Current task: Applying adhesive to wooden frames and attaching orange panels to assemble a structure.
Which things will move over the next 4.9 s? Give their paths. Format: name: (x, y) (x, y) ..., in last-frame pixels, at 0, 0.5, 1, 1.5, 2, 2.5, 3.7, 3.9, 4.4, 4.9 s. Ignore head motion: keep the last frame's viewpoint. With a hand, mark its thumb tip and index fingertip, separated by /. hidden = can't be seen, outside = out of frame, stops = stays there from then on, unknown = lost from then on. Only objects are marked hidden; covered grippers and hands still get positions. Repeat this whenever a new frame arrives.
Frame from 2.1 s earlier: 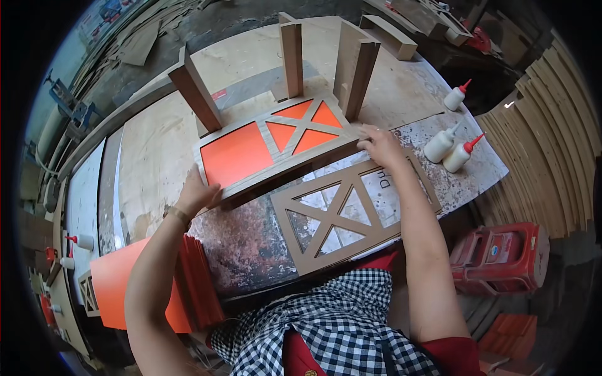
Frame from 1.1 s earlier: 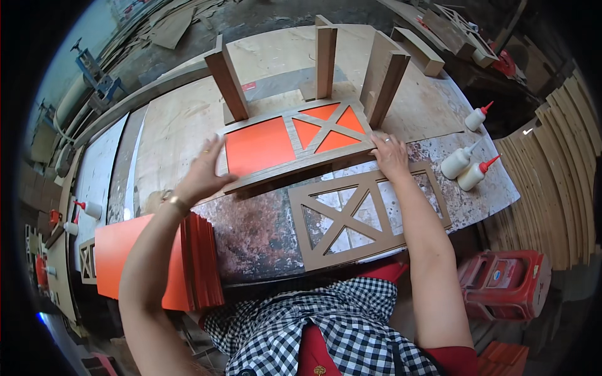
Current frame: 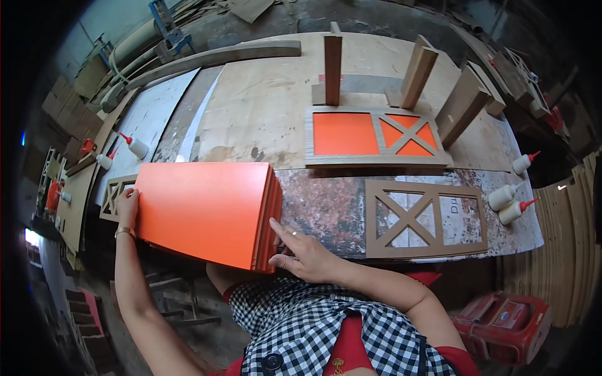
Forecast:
orange panel: (199, 211) (198, 194) (358, 132) (376, 133) stops
white glue bottle with red nozzle: (511, 212) (511, 212) (511, 212) (511, 212) (511, 212) (511, 212) (509, 213) (510, 210) (524, 224) (453, 182)
left hand: (135, 190)/(136, 192) (119, 186)/(121, 180) (290, 119)/(290, 113) (309, 124)/(303, 116) (313, 131)/(306, 119) (370, 169)/(374, 145) (359, 167)/(366, 142) (361, 167)/(368, 141) (363, 167)/(369, 141) (371, 159)/(373, 146)
right hand: (273, 260)/(272, 223) (278, 235)/(280, 212) (428, 146)/(430, 148) (434, 145)/(438, 145) (395, 152)/(408, 141) (425, 144)/(425, 138) (509, 225)/(507, 210) (510, 215)/(507, 206) (526, 231)/(522, 223) (450, 185)/(456, 178)

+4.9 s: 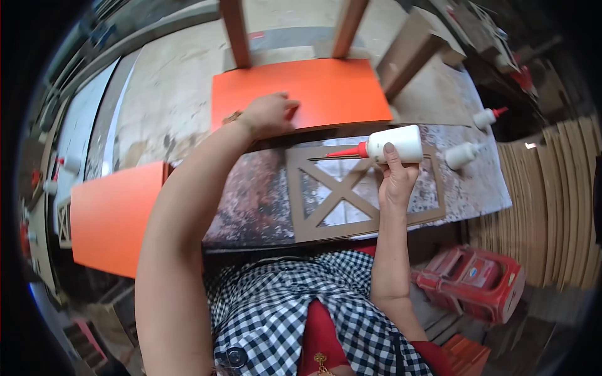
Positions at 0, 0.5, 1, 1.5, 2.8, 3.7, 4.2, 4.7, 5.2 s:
white glue bottle with red nozzle: (391, 146) (334, 128) (361, 128) (430, 144) (478, 184) (458, 214) (376, 207) (343, 170) (343, 130)
left hand: (290, 124)/(293, 108) (290, 128)/(294, 105) (288, 129)/(292, 105) (284, 130)/(287, 105) (277, 129)/(285, 103) (280, 126)/(285, 101) (287, 125)/(290, 100) unknown
right hand: (389, 148)/(398, 137) (324, 131)/(355, 121) (350, 124)/(381, 124) (423, 139)/(441, 145) (474, 177)/(486, 185) (455, 213)/(463, 209) (363, 214)/(382, 195) (331, 177)/(356, 156) (334, 134)/(361, 119)

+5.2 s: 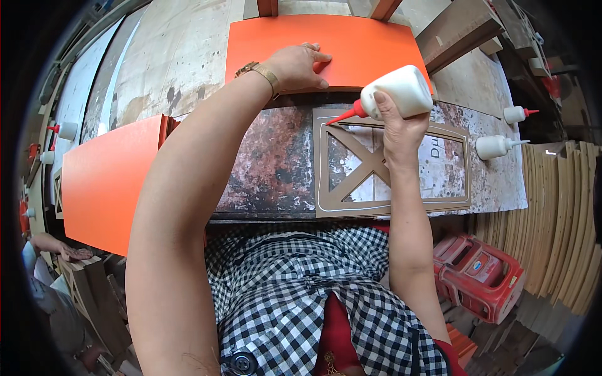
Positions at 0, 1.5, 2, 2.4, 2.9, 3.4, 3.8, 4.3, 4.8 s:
wooden frame with X lattice: (397, 163) (397, 163) (397, 163) (397, 163) (397, 163) (397, 163) (397, 163) (398, 156) (493, 153)
white glue bottle with red nozzle: (394, 96) (471, 143) (464, 131) (463, 130) (429, 140) (392, 173) (499, 190) (502, 188) (505, 192)
right hand: (379, 98)/(408, 88) (468, 140)/(477, 135) (459, 128)/(466, 124) (460, 124)/(467, 124) (422, 141)/(432, 131) (392, 178)/(403, 160) (507, 189)/(499, 179) (506, 194)/(501, 187) (493, 188)/(489, 184)

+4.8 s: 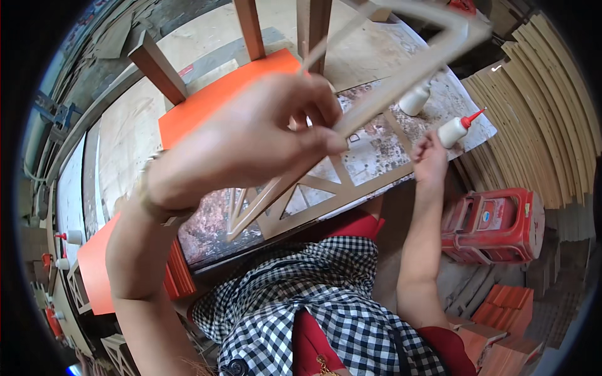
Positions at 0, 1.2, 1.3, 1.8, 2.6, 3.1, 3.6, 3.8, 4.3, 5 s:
wooden frame with X lattice: (337, 103) (199, 116) (208, 115) (225, 105) (230, 106) (231, 112) (228, 109) stops
left hand: (330, 143)/(330, 131) (77, 174)/(86, 152) (92, 162)/(111, 142) (159, 128)/(159, 125) (176, 128)/(170, 124) (192, 141)/(177, 131) (183, 155)/(170, 129) (184, 183)/(174, 148) (182, 176)/(174, 143) (193, 174)/(175, 144)
right hand: (432, 132)/(425, 131) (253, 87)/(250, 85) (258, 87)/(253, 88) (274, 83)/(265, 83) (269, 90)/(268, 75) (272, 89)/(272, 81) (311, 83)/(306, 75) (312, 99)/(307, 92) (309, 102)/(310, 94) (299, 100)/(304, 88)

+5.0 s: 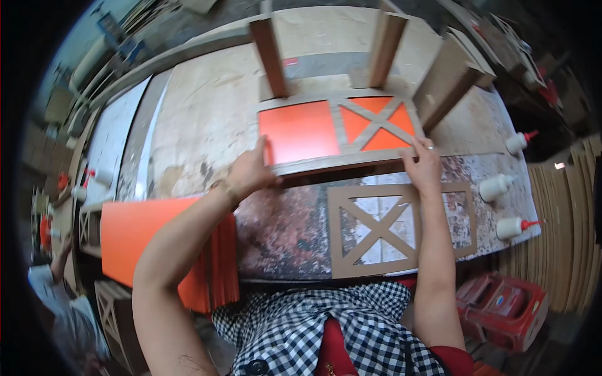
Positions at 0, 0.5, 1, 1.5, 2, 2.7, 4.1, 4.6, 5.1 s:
orange panel: (147, 244) (147, 244) (152, 256) (142, 259) (139, 258) (135, 256) (335, 126) (334, 131) (332, 132)
left hand: (275, 181)/(262, 139) (136, 170)/(130, 158) (110, 233)/(105, 225) (106, 233)/(97, 224) (93, 234)/(84, 228) (80, 226)/(75, 218) (259, 122)/(246, 108) (261, 131)/(252, 117) (311, 171)/(310, 151)
right hand: (404, 151)/(412, 140) (406, 148)/(415, 137) (232, 291)/(221, 248) (218, 301)/(210, 258) (213, 295)/(212, 261) (215, 301)/(206, 260) (388, 129)/(398, 121) (378, 135)/(388, 123) (383, 135)/(394, 121)

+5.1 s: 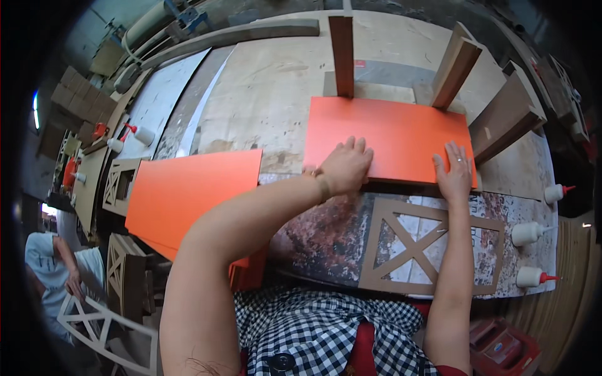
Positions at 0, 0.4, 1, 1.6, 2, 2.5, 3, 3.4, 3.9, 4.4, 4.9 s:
white glue bottle with red nozzle: (530, 276) (530, 276) (530, 276) (530, 270) (531, 270) (457, 216) (432, 195) (457, 203) (513, 228) (534, 242) (534, 253)
left hand: (361, 174)/(364, 154) (333, 139)/(325, 125) (314, 137)/(316, 131) (348, 157)/(348, 144) (356, 162)/(350, 146) (364, 170)/(369, 142) (362, 169)/(364, 151) (361, 167)/(365, 145) (356, 171)/(369, 142) (351, 171)/(367, 141) (350, 170)/(365, 140)
right hand: (436, 155)/(448, 144) (435, 152)/(447, 143) (502, 186)/(499, 178) (529, 285)/(530, 264) (534, 281)/(532, 266) (452, 216)/(467, 203) (418, 197)/(444, 181) (447, 201)/(469, 190) (510, 224)/(521, 222) (532, 237)/(539, 241) (533, 249)/(540, 253)

